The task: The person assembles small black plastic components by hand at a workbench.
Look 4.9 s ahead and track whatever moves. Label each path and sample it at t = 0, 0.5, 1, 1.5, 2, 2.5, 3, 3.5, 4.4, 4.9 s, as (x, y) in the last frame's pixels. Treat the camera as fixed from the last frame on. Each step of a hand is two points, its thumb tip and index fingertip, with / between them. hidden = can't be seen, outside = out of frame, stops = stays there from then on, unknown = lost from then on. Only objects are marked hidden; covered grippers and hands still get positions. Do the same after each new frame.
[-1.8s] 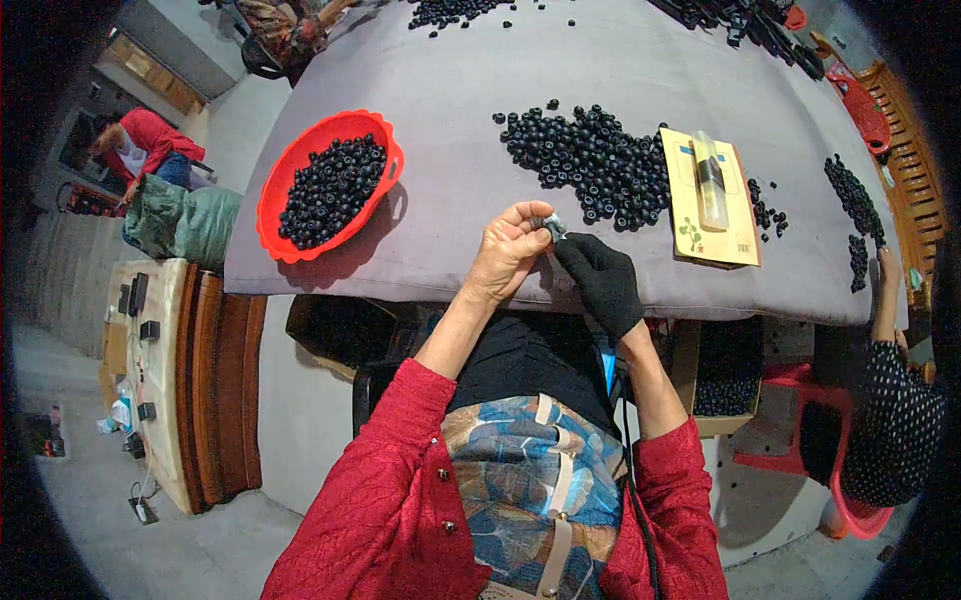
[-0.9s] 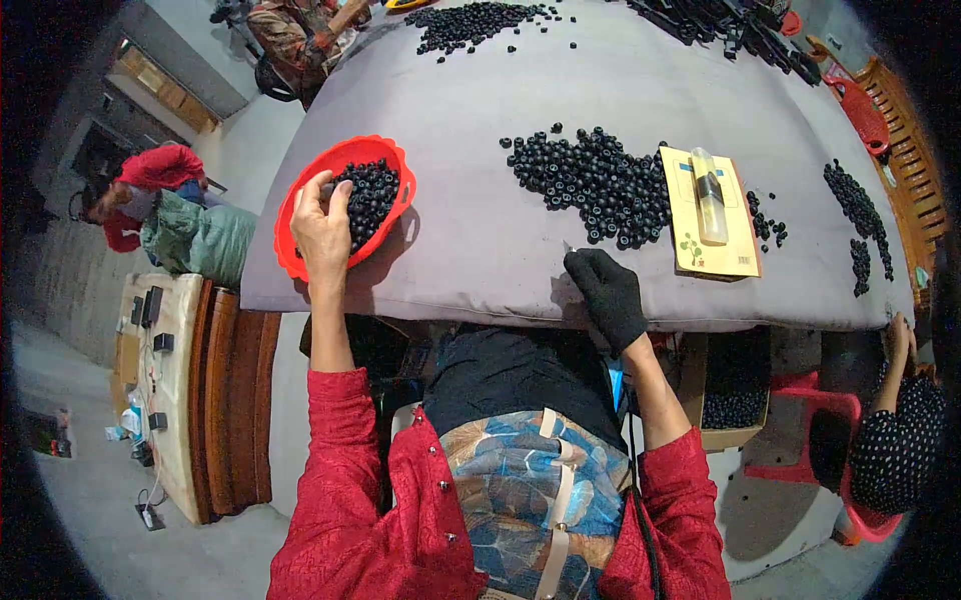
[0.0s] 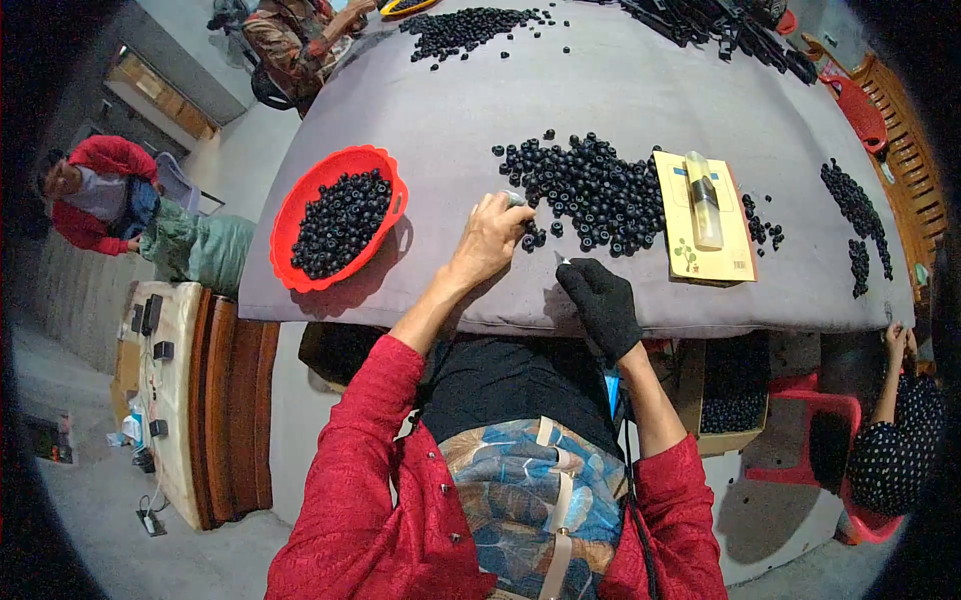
small black plastic ring: hidden (508, 220) (515, 223) (537, 238) (550, 249) (551, 248) (548, 247) (551, 250) stops
left hand: (517, 230)/(530, 212) (496, 226)/(501, 210) (510, 228)/(517, 218) (536, 243)/(539, 230) (547, 255)/(548, 237) stops

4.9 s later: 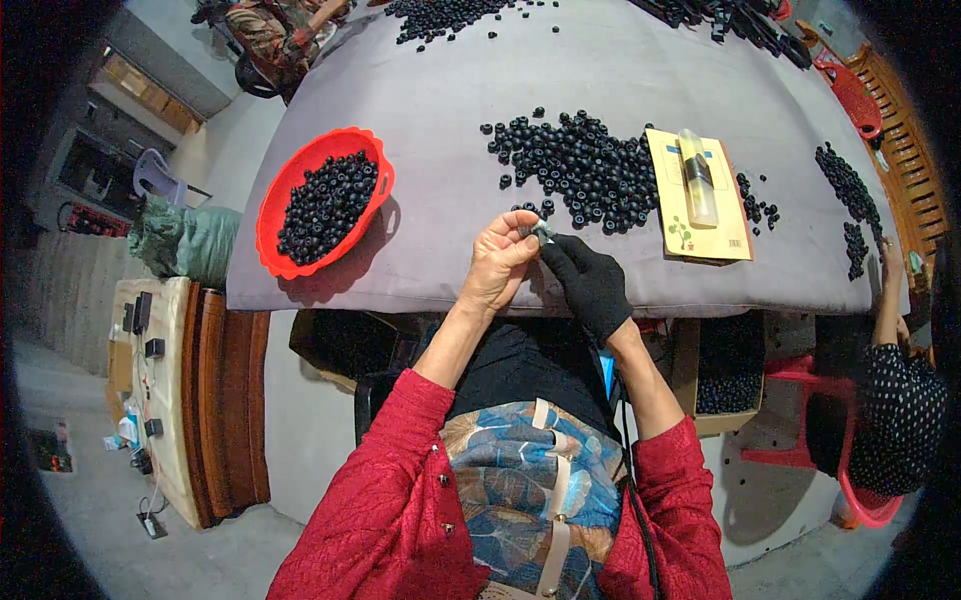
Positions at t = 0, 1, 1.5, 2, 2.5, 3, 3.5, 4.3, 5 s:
small white-handled trimming knife: (550, 240) (562, 225) (570, 233) (568, 236) (565, 237) (560, 240) (562, 244) stops
left hand: (536, 240)/(534, 217) (538, 236)/(537, 215) (546, 247)/(547, 224) (540, 245)/(541, 227) (538, 242)/(539, 224) (534, 243)/(533, 226) (538, 244)/(533, 232) stops
right hand: (554, 255)/(549, 245) (563, 244)/(560, 239) (554, 247)/(559, 244) (552, 249)/(555, 243) (555, 254)/(549, 243) (550, 257)/(549, 240) (549, 253)/(556, 225) (547, 255)/(545, 228) (546, 257)/(546, 231)

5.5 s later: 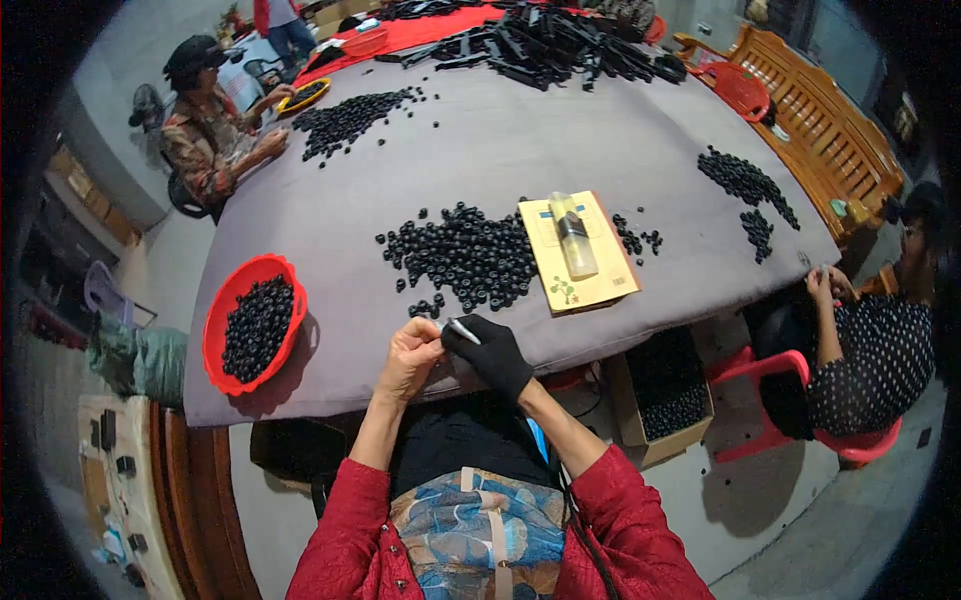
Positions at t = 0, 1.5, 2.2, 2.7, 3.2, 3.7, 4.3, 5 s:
small black plastic ring: (443, 331) (438, 325) (431, 318) (431, 321) (423, 325) hidden hidden hidden
small black plastic ring: hidden hidden hidden hidden hidden (423, 320) (425, 317) (452, 329)
left hand: (440, 340)/(436, 332) (432, 333)/(431, 320) (422, 326)/(421, 314) (426, 328)/(423, 312) (411, 329)/(409, 318) (322, 320)/(314, 309) (428, 322)/(424, 313) (454, 333)/(452, 321)

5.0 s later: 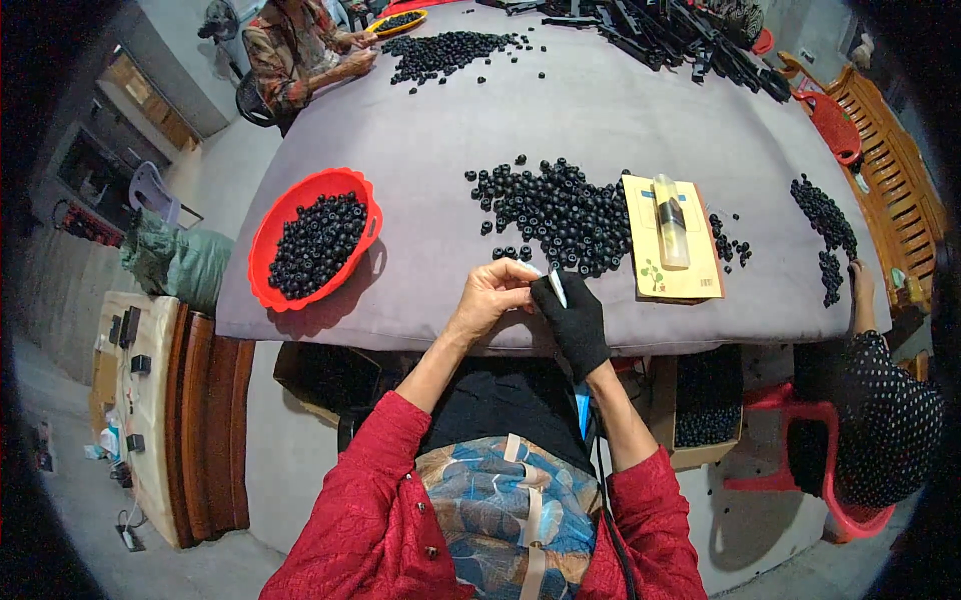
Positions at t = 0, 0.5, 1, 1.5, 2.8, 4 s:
small white-handled trimming knife: (557, 285) (555, 287) (558, 290) (537, 282) (527, 287) (526, 284)
small black plastic ring: (536, 286) (536, 285) (535, 289) (525, 279) stops
left hand: (535, 291)/(535, 278) (531, 287)/(536, 279) (529, 290)/(533, 277) (516, 279)/(520, 266) (510, 277)/(513, 265) (512, 280)/(511, 264)
right hand: (540, 288)/(546, 286) (538, 291)/(542, 289) (540, 292)/(545, 292) (535, 301)/(536, 287) (527, 301)/(526, 284) (523, 296)/(524, 285)

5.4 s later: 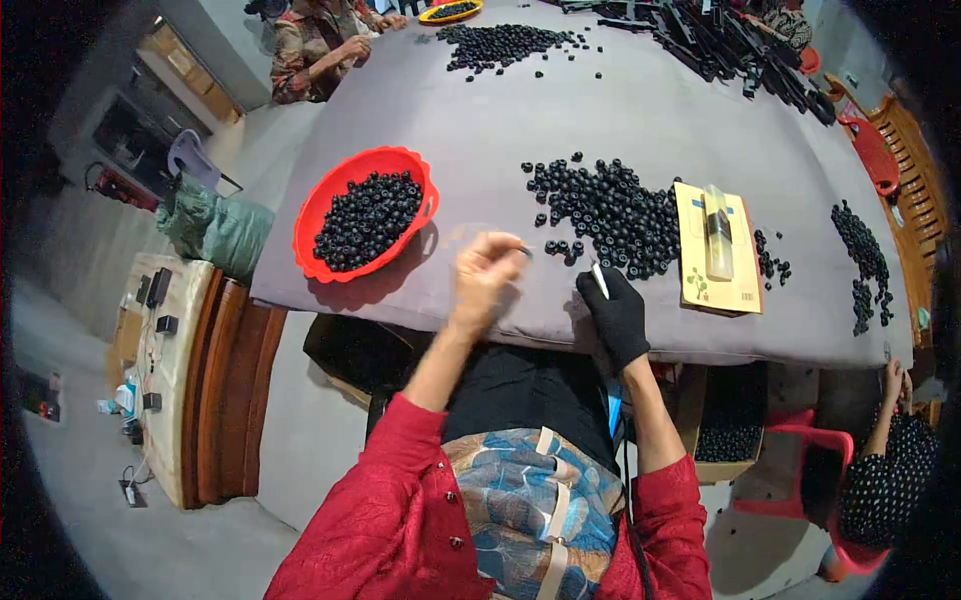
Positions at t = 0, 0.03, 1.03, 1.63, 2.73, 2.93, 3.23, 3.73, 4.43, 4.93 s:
small white-handled trimming knife: (599, 279) (596, 278) (597, 283) (603, 280) (595, 280) (597, 273) (581, 274) (576, 283) stops
small black plastic ring: (526, 250) (500, 241) hidden hidden hidden hidden hidden hidden hidden hidden
small black plastic ring: hidden hidden hidden (559, 244) (579, 270) (573, 266) (569, 268) stops
left hand: (523, 257)/(521, 245) (498, 246)/(497, 235) (559, 252)/(559, 238) (560, 252)/(557, 236) (575, 274)/(578, 260) (567, 269)/(571, 257) (560, 270)/(563, 254) unknown

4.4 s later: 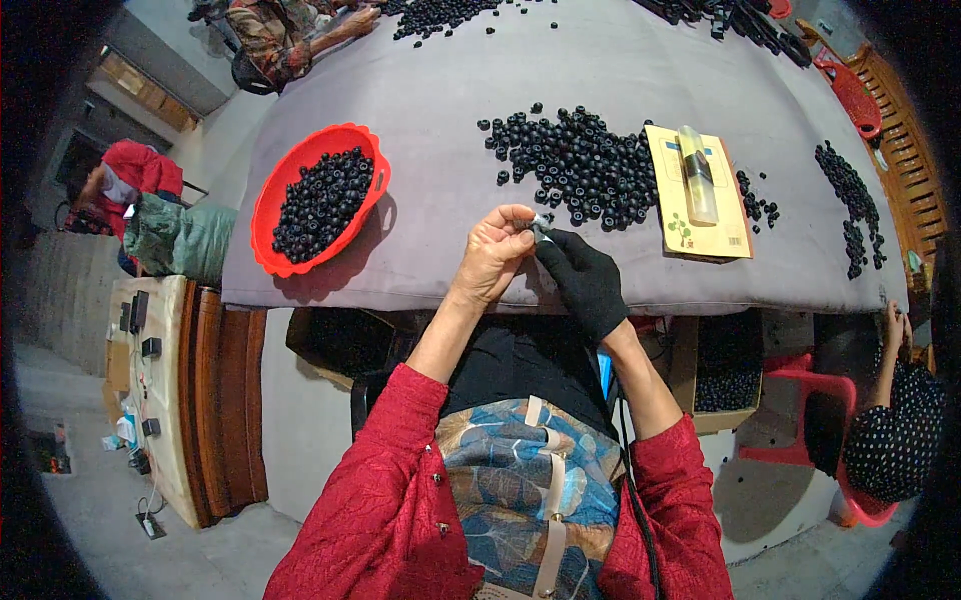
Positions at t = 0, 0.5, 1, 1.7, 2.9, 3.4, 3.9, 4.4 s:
small white-handled trimming knife: (545, 238) (544, 238) (546, 235) (546, 238) (547, 238) (550, 230) (569, 228) (577, 233)
left hand: (531, 236)/(530, 215) (533, 236)/(531, 214) (532, 237)/(532, 214) (529, 234)/(528, 211) (530, 234)/(531, 212) (531, 232)/(531, 211) (535, 235)/(537, 217) (542, 242)/(544, 230)

